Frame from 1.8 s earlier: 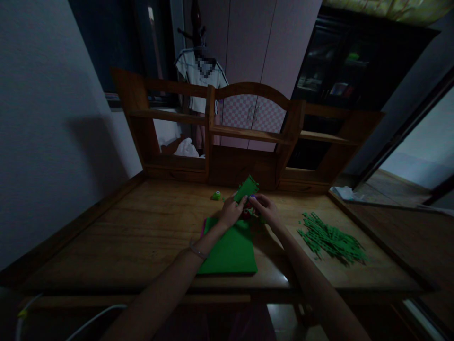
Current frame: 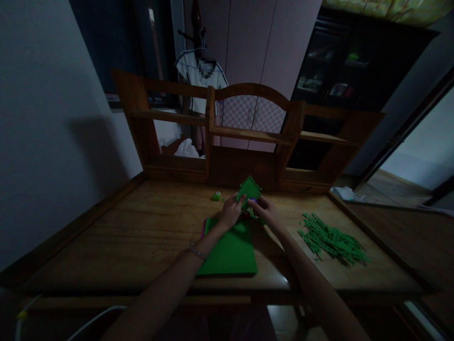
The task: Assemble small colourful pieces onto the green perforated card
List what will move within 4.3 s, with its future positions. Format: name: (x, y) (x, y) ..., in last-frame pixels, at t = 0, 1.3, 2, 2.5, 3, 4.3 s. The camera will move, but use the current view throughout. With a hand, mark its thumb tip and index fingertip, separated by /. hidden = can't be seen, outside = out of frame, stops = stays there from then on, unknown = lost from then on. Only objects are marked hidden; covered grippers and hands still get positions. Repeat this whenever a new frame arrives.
green perforated card: (249, 190) (247, 189) (229, 185) (229, 185) (231, 186) (235, 187)
left hand: (246, 196)/(250, 197) (244, 194)/(247, 199) (234, 192)/(235, 200) (236, 193)/(235, 198) (236, 194)/(235, 197) (240, 196)/(239, 195)

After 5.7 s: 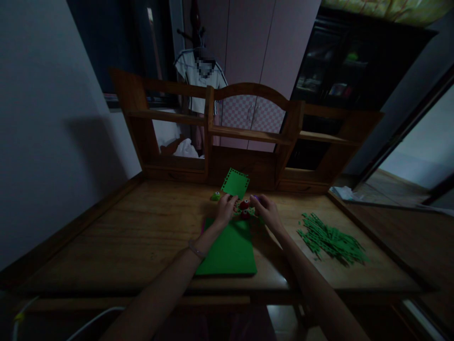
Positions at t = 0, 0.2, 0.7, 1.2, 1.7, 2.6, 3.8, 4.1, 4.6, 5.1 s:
green perforated card: (236, 184) (237, 185) (242, 187) (245, 190) (245, 188) (244, 186) (243, 185) (243, 184) (244, 186) (245, 188)
small purple craft punch: (253, 199) (255, 198) (265, 193) (265, 194) (264, 195) (264, 195) (268, 194) (269, 194) (269, 193) (273, 193)
left hand: (237, 196)/(237, 200) (238, 196)/(238, 201) (241, 199)/(241, 204) (247, 202)/(246, 205) (244, 198)/(244, 201) (239, 195)/(239, 199) (238, 195)/(238, 198) (241, 195)/(240, 197) (243, 197)/(241, 199) (243, 197)/(242, 201)
right hand: (255, 200)/(253, 204) (258, 196)/(255, 202) (271, 188)/(263, 191) (271, 188)/(265, 192) (270, 188)/(265, 194) (270, 189)/(265, 194) (275, 188)/(268, 191) (276, 189)/(269, 191) (276, 188)/(269, 192) (281, 188)/(272, 191)

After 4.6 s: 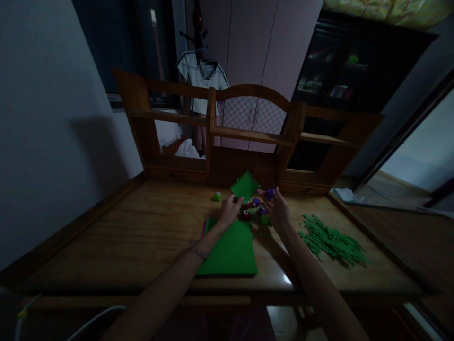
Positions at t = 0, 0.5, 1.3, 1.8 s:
small purple craft punch: (270, 194) (274, 194) (280, 194) (286, 198)
right hand: (277, 189)/(270, 193) (282, 189)/(273, 191) (286, 191)/(280, 192) (294, 193)/(284, 195)

